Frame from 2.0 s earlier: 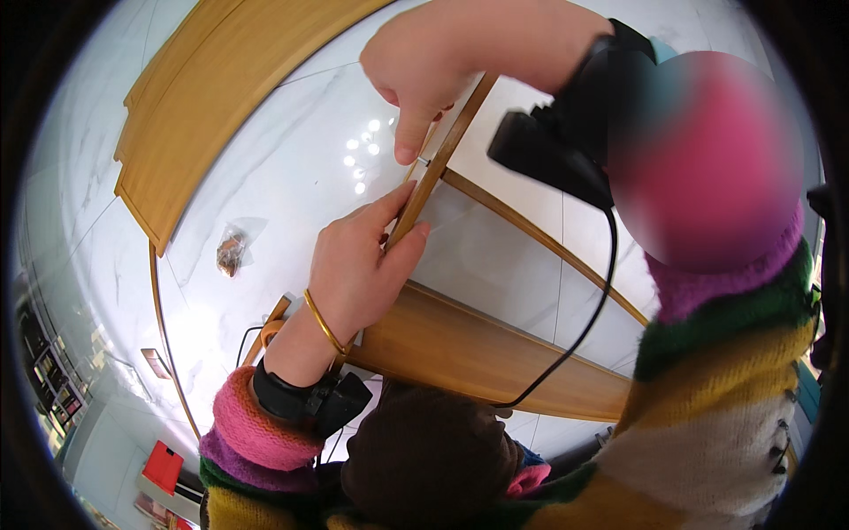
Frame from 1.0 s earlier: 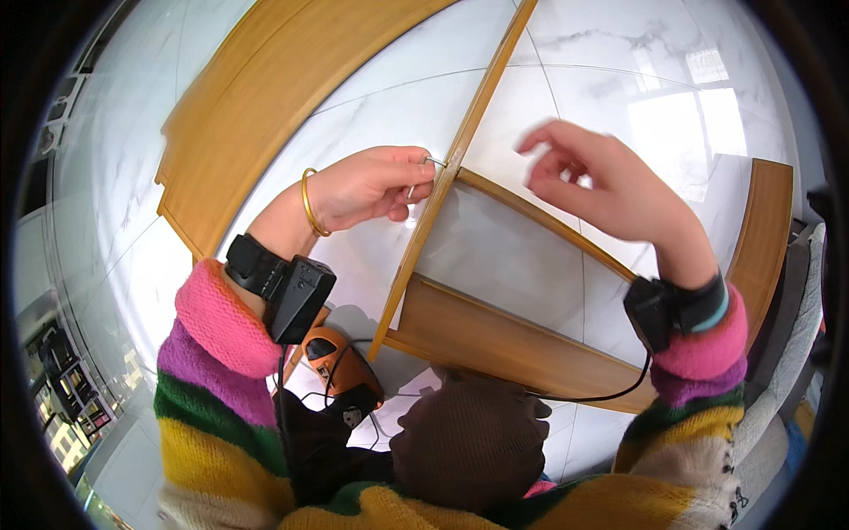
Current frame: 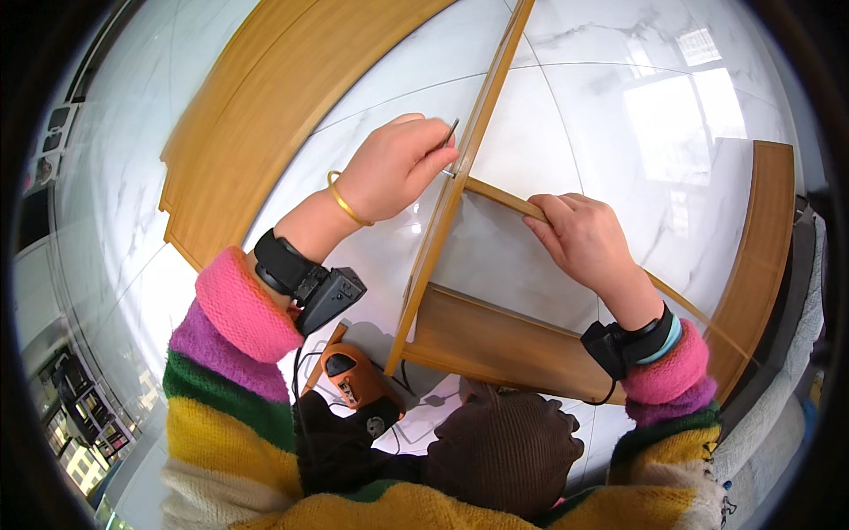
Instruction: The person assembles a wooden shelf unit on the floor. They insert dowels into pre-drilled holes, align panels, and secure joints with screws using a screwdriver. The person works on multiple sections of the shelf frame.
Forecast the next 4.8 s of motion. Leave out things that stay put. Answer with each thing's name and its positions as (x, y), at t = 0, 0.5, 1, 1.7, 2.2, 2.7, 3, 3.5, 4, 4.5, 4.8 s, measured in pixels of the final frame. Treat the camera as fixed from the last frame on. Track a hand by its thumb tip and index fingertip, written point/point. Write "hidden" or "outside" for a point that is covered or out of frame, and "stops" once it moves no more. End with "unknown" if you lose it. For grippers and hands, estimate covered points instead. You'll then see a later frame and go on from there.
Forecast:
metal hex key: (451, 134) (400, 154) (356, 175) (408, 172) (448, 171) (441, 139) (441, 142) (439, 141) (435, 168) (429, 165) (434, 177)
wooden shelf frame: (459, 183) (448, 187) (411, 173) (421, 181) (458, 178) (456, 178) (455, 182) (453, 182) (454, 181) (449, 180) (465, 178)
left hand: (453, 153)/(434, 163) (413, 130)/(384, 190) (363, 191)/(346, 188) (377, 152)/(374, 185) (444, 160)/(429, 180) (442, 166)/(434, 165) (437, 180)/(429, 163) (434, 180)/(416, 139) (452, 163)/(409, 168) (445, 157)/(400, 175) (446, 188)/(410, 196)
right hand: (528, 220)/(544, 215) (511, 223)/(524, 219) (461, 215)/(482, 211) (477, 215)/(496, 213) (523, 218)/(547, 214) (521, 218)/(545, 216) (520, 219)/(544, 217) (518, 219)/(541, 217) (518, 220)/(540, 216) (516, 220)/(535, 217) (527, 223)/(537, 211)

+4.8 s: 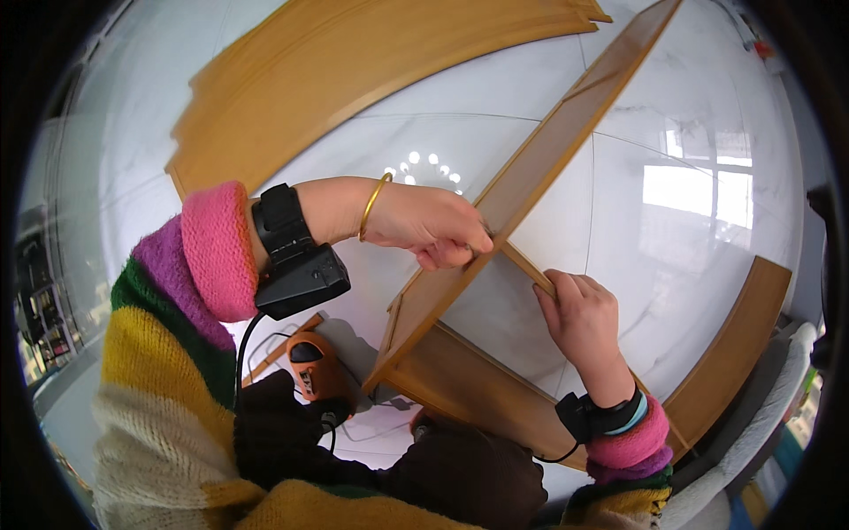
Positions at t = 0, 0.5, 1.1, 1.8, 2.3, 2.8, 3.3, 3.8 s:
metal hex key: (479, 230) (480, 251) (459, 250) (304, 174) (311, 205) (318, 232) (324, 254) hidden
small plastic bag of hardware: (279, 274) (279, 274) (279, 274) (279, 274) (279, 256) (300, 245) (331, 251) (333, 260)
wooden shelf frame: (500, 232) (509, 225) (498, 237) (488, 236) (465, 247) stops
left hand: (486, 245)/(449, 241) (478, 278)/(456, 266) (490, 231)/(460, 249) (337, 130)/(324, 166) (270, 262)/(275, 272) (299, 251)/(291, 246) (339, 259)/(328, 241) (338, 271)/(341, 255)
right hand: (540, 291)/(552, 284) (548, 307)/(555, 287) (547, 291)/(550, 273) (548, 275)/(551, 274) (565, 281)/(566, 252) (366, 278)/(356, 265) (339, 249)/(331, 243) (348, 260)/(349, 254)

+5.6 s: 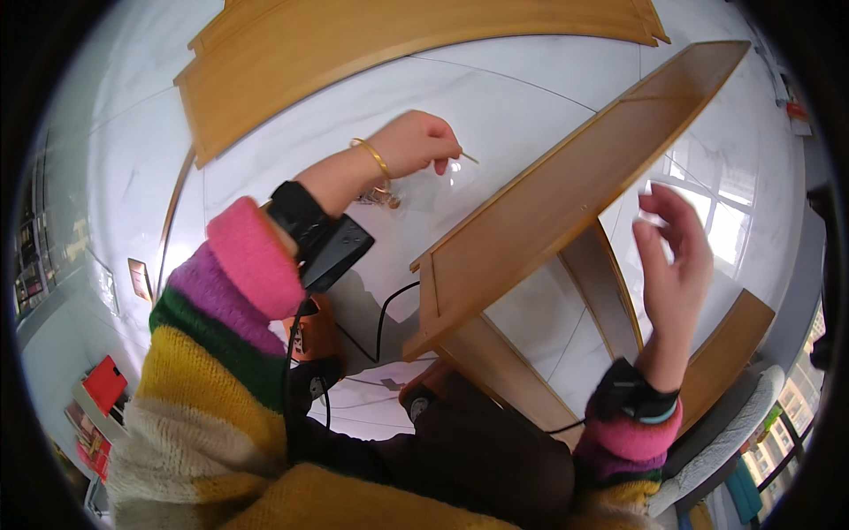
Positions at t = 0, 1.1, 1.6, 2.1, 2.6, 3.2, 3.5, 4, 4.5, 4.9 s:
brass screw: (468, 156) (507, 191) hidden hidden hidden hidden hidden hidden hidden hidden
wooden shelf frame: (550, 212) (567, 232) (566, 233) (500, 194) (488, 189) (462, 179) (488, 193) stops
left hand: (462, 155)/(458, 165) (503, 186)/(498, 193) (509, 197)/(504, 201) (487, 176)/(484, 182) (483, 166)/(482, 169) (483, 169)/(482, 171) (485, 172)/(484, 174) (484, 174)/(484, 176) (477, 172)/(477, 175) (480, 168)/(481, 171)
right hand: (627, 216)/(645, 184) (623, 306)/(631, 301) (620, 303)/(626, 291) (588, 258)/(584, 250) (589, 255)/(581, 249) (587, 275)/(586, 246) (599, 288)/(588, 265) (601, 294)/(590, 271) (599, 289)/(588, 269) (596, 287)/(586, 266)

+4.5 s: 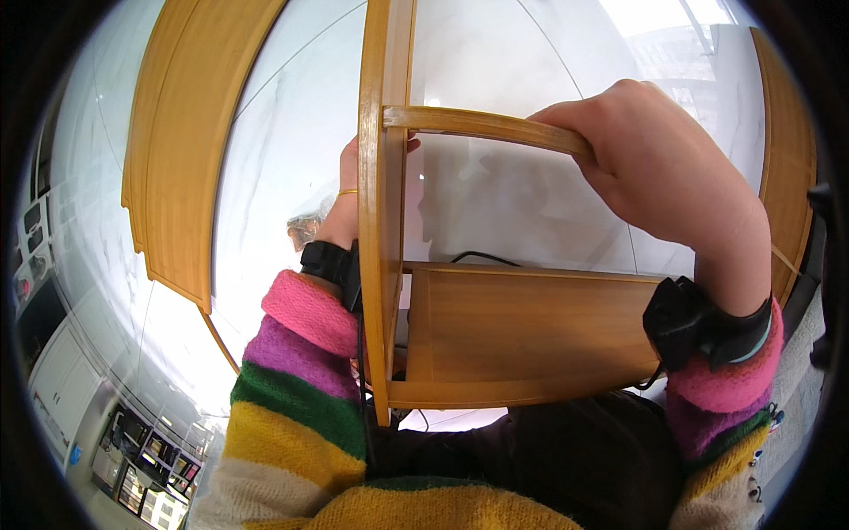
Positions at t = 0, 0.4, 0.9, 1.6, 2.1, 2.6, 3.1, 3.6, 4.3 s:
metal hex key: hidden hidden hidden hidden (434, 151) (438, 152) (442, 153) (447, 154) (453, 113)
wooden shelf frame: (383, 148) (383, 148) (386, 148) (499, 127) (528, 107) (565, 69) (567, 123) (557, 189) (570, 172)
left hand: (389, 128)/(395, 129) (390, 123)/(396, 122) (390, 120)/(404, 123) (427, 124)/(448, 136) (437, 123)/(448, 135) (459, 148)/(474, 143) (475, 143)/(492, 152) (467, 136)/(485, 144) (478, 138)/(461, 123)
right hand: (581, 137)/(543, 124) (575, 137)/(539, 123) (583, 144)/(537, 125) (624, 184)/(594, 141) (232, 81)/(200, 75) (438, 212)/(451, 213) (432, 170)/(444, 161) (446, 138)/(448, 152) (436, 93)/(438, 92)

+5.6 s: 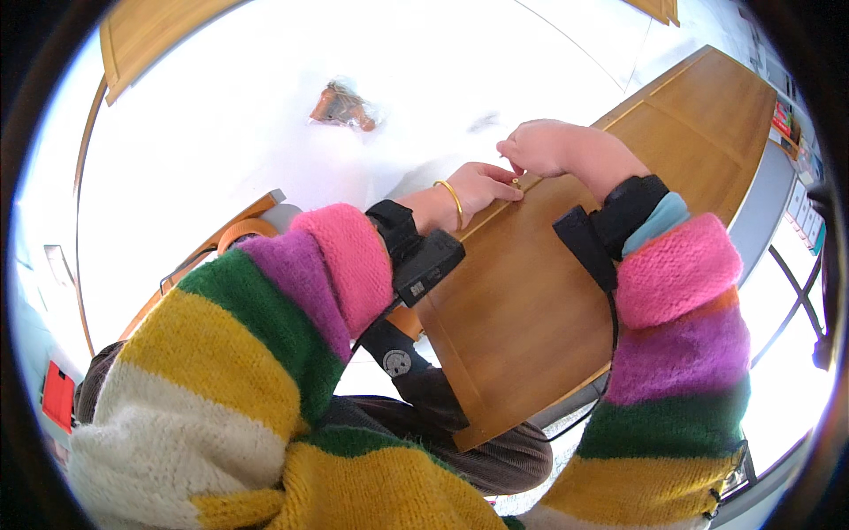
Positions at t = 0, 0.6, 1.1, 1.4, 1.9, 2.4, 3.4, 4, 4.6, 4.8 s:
right hand: (495, 146)/(522, 164) (527, 167)/(526, 173) (528, 167)/(523, 173) (526, 168)/(519, 172) stops

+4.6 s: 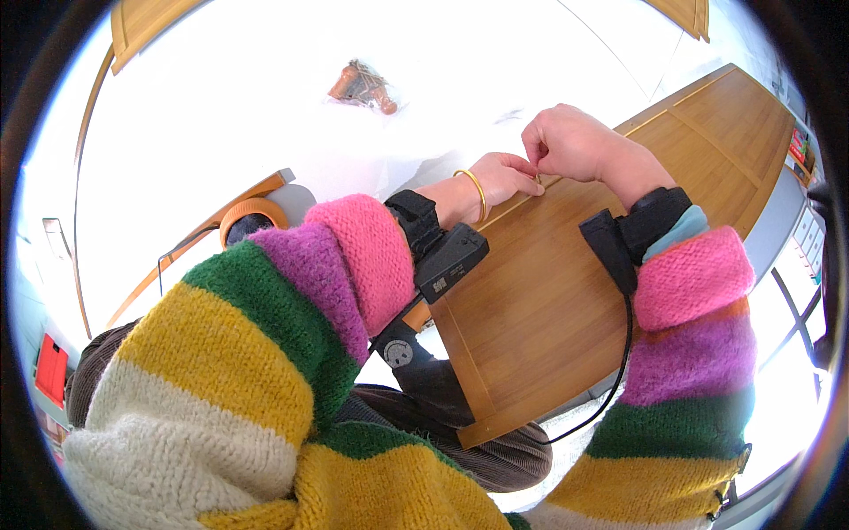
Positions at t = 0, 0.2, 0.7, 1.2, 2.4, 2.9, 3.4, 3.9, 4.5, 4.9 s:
metal hex key: (537, 171) (537, 171) (538, 174) (564, 189) (532, 213) (567, 208) (572, 205) (576, 201) (574, 206) (572, 210)
brass screw: (538, 180) (538, 180) (540, 180) (546, 184) hidden (571, 220) stops
wooden shelf frame: (570, 252) (569, 253) (566, 254) (575, 256) (586, 283) (605, 276) (596, 294) (603, 273) (570, 311) (601, 281)
right hand: (543, 163)/(540, 162) (545, 163)/(542, 163) (541, 160)/(538, 159) (548, 178)/(548, 174) (554, 222)/(559, 213) (572, 194)/(570, 190) (556, 237)/(560, 238) (588, 179)/(598, 183) (527, 218)/(533, 211) (580, 190)/(585, 194)

